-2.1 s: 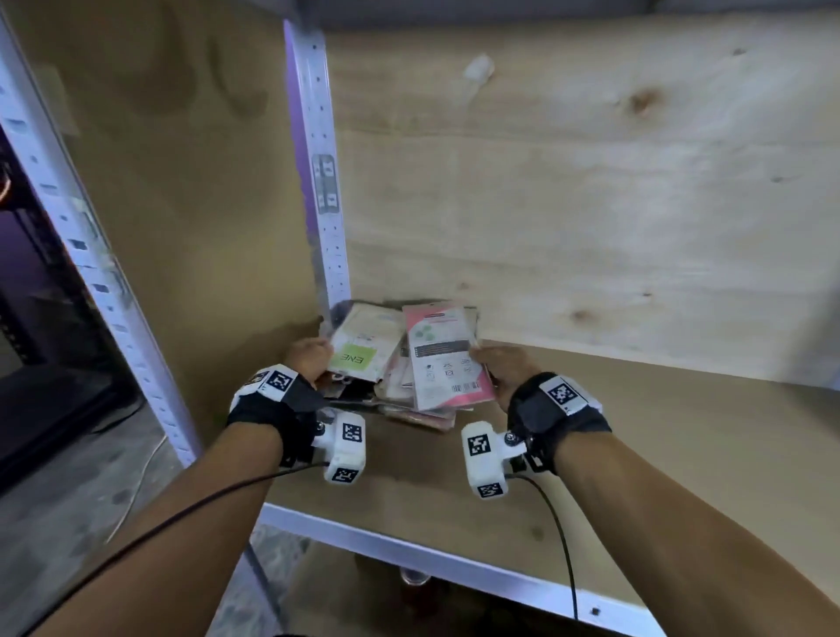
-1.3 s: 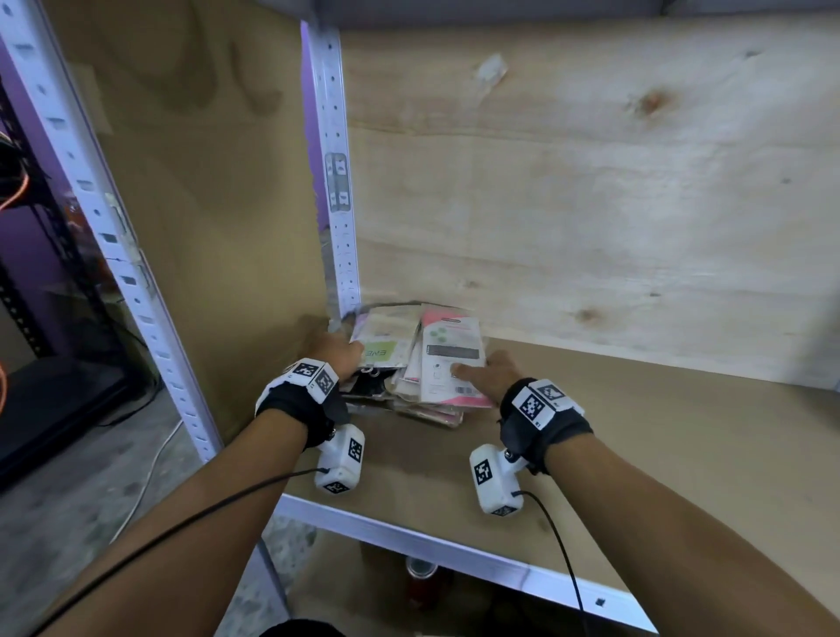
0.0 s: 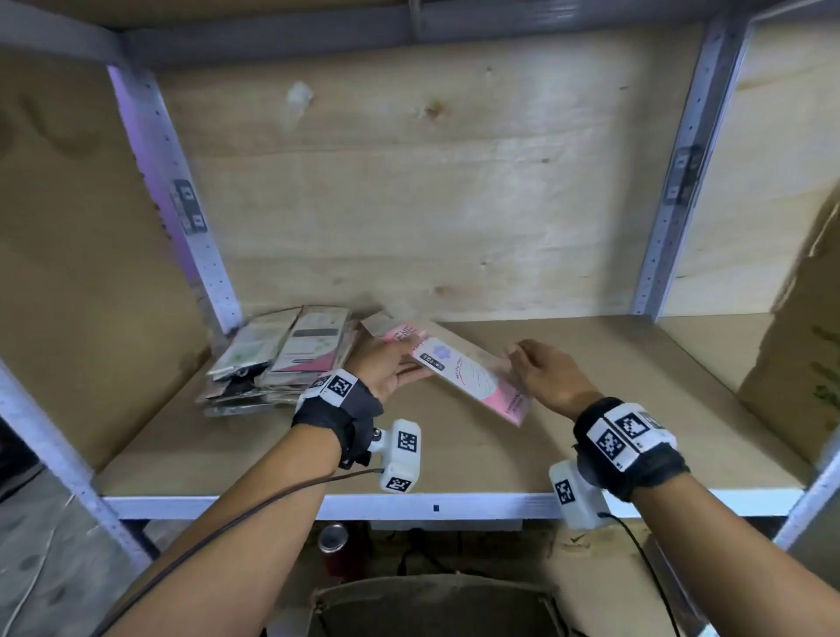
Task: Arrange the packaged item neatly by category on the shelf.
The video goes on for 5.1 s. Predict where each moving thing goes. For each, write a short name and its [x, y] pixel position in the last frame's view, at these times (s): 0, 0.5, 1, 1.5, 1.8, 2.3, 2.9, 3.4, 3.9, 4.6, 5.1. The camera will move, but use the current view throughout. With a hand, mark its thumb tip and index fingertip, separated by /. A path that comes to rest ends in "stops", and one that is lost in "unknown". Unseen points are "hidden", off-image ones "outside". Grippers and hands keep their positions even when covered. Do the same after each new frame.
pink-label beige stocking packet: [454, 368] [463, 375] [456, 392] [465, 370] [459, 369] [446, 347] [448, 362] [452, 395] [479, 377] [487, 384] [526, 371]
left hand: [422, 339]/[425, 338] [400, 340]/[402, 339] [388, 343]/[389, 366] [398, 305]/[413, 323] [367, 301]/[392, 327] [411, 335]/[414, 370] [389, 313]/[391, 331] [389, 311]/[383, 349] [380, 313]/[403, 339] [478, 402]/[465, 398] [521, 393]/[512, 388]
right hand: [508, 348]/[508, 357] [494, 355]/[498, 370] [481, 366]/[486, 382] [500, 354]/[503, 368] [498, 355]/[497, 363] [469, 339]/[472, 365] [471, 346]/[480, 376] [484, 375]/[493, 399] [510, 360]/[511, 384] [512, 395]/[522, 390] [550, 381]/[556, 375]

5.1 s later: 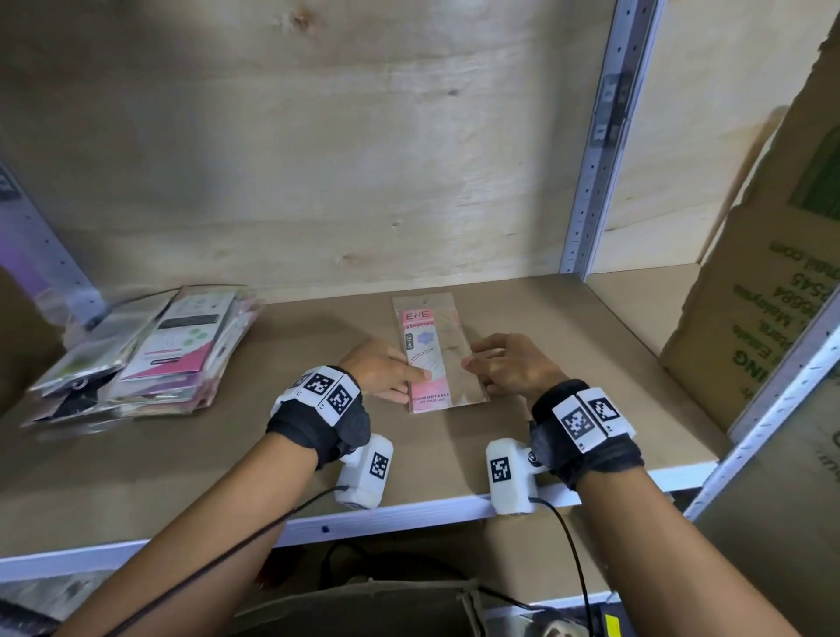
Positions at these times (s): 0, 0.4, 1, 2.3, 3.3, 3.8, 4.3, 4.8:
pink-label beige stocking packet: [438, 351] [507, 333] [545, 327] [537, 327] stops
pink-label black stocking packet: [182, 331] [182, 331] [182, 331] [187, 331] [345, 328] [390, 366] [372, 377] [357, 384]
left hand: [430, 379]/[424, 372] [508, 358]/[502, 352] [546, 347]/[538, 341] [82, 341]/[93, 350] [301, 305]/[294, 308] [298, 314]/[300, 313] [266, 293]/[260, 344] [258, 303]/[280, 322]
right hand: [463, 362]/[473, 352] [532, 342]/[538, 333] [568, 335]/[568, 328] [161, 335]/[203, 342] [386, 298]/[358, 318] [390, 326]/[388, 338] [377, 346]/[393, 365] [373, 354]/[400, 380]

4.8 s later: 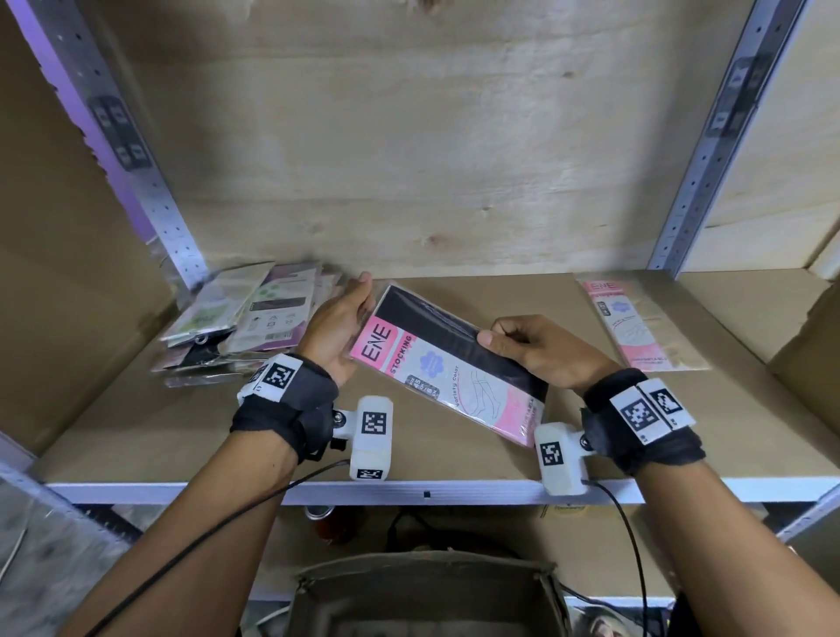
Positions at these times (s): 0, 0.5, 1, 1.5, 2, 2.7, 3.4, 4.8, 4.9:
pink-label black stocking packet: [450, 363] [455, 378] [452, 366] [458, 334] [489, 328] [526, 338] [556, 325] [537, 316] [537, 316]
left hand: [372, 276]/[387, 295] [364, 284]/[359, 334] [369, 281]/[384, 307] [366, 281]/[404, 322] [467, 357]/[463, 351] [508, 346]/[488, 350] [544, 338]/[534, 334] [256, 281]/[260, 292] [231, 282]/[238, 295]
right hand: [479, 333]/[506, 360] [484, 344]/[503, 368] [484, 337]/[511, 362] [506, 329]/[503, 338] [519, 333]/[517, 337] [545, 356]/[554, 349] [574, 347]/[576, 333] [366, 318]/[364, 314] [330, 307]/[335, 308]

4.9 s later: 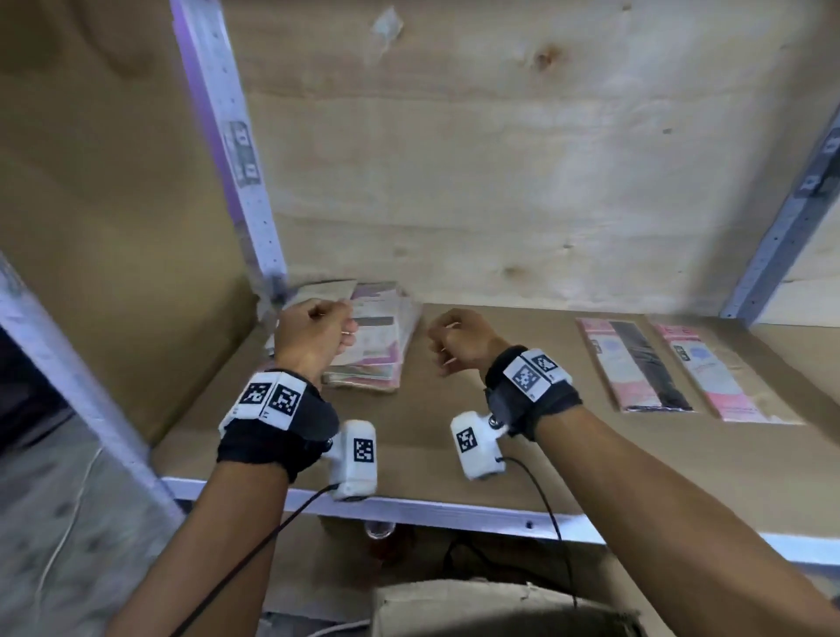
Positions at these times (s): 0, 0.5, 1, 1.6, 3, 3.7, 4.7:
purple-label beige stocking packet: [373, 327] [379, 331] [448, 318] [542, 383] [561, 392] [563, 391] [563, 358]
left hand: [344, 300]/[349, 313] [311, 320]/[313, 333] [422, 278]/[426, 303] [508, 335]/[506, 338] [462, 311]/[466, 337] [463, 313]/[470, 335] [512, 333]/[523, 372]
right hand: [429, 331]/[433, 332] [387, 355]/[404, 357] [493, 355]/[482, 334] [570, 355]/[571, 368] [586, 371]/[587, 380] [587, 369]/[590, 379] [600, 349]/[602, 356]

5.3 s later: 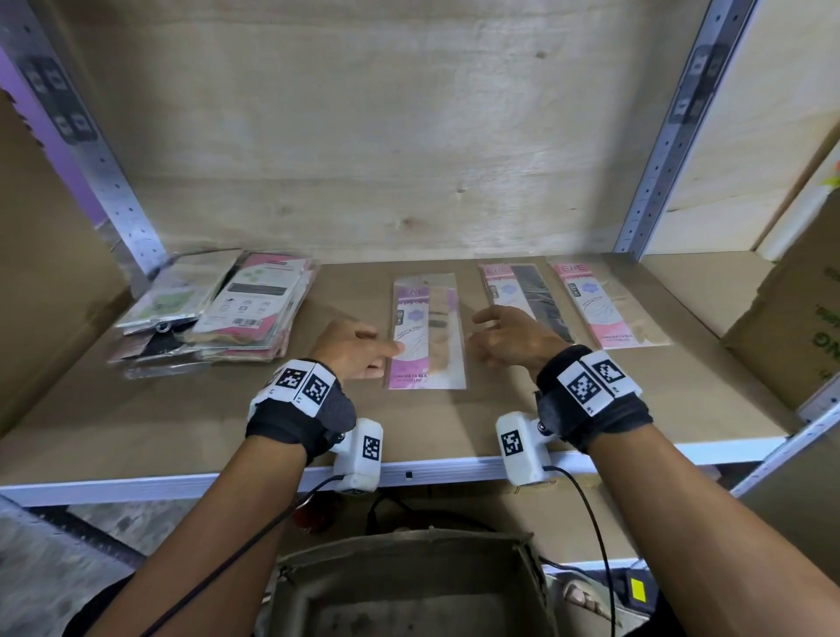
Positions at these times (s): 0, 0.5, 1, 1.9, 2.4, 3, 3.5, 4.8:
purple-label beige stocking packet: [427, 332] [433, 319] [441, 310] [430, 294] stops
pink-label tan stocking packet: [252, 298] [252, 298] [252, 298] [252, 298] [242, 291] [324, 300] [367, 306] [408, 376]
left hand: [403, 347]/[383, 332] [416, 337]/[403, 329] [427, 327]/[415, 319] [321, 288]/[322, 291] [170, 288]/[174, 298] [284, 279]/[286, 294] [358, 301]/[357, 303] [319, 288]/[323, 325]
right hand: [468, 340]/[474, 323] [461, 333]/[464, 314] [460, 327]/[465, 308] [436, 316]/[426, 314] [235, 293]/[275, 302] [352, 312]/[362, 302] [416, 347]/[414, 317] [439, 352]/[438, 344]

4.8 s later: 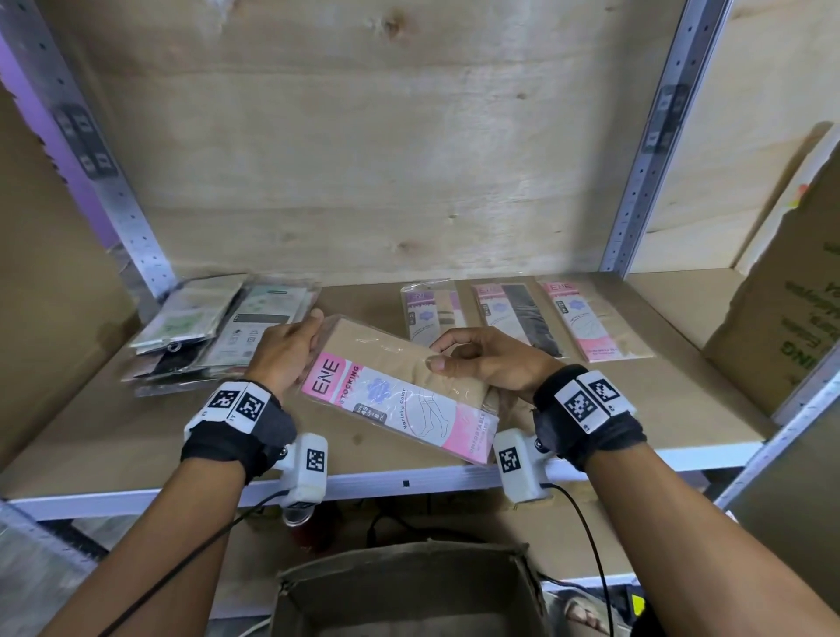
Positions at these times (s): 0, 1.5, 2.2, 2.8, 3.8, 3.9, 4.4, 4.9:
pink-label tan stocking packet: [404, 389] [416, 347] [458, 316] [467, 305] [455, 296] [451, 300] [449, 306] [447, 310]
left hand: [321, 307]/[324, 343] [303, 306]/[351, 337] [430, 361]/[432, 366] [426, 352]/[428, 349] [413, 356]/[403, 334] [410, 357]/[395, 342] [390, 351]/[391, 341] [390, 351]/[391, 345]
right hand: [433, 365]/[432, 358] [451, 335]/[456, 330] [477, 307]/[500, 312] [471, 303]/[498, 307] [445, 316]/[470, 315] [439, 321]/[464, 318] [436, 331]/[457, 321] [434, 329]/[454, 316]

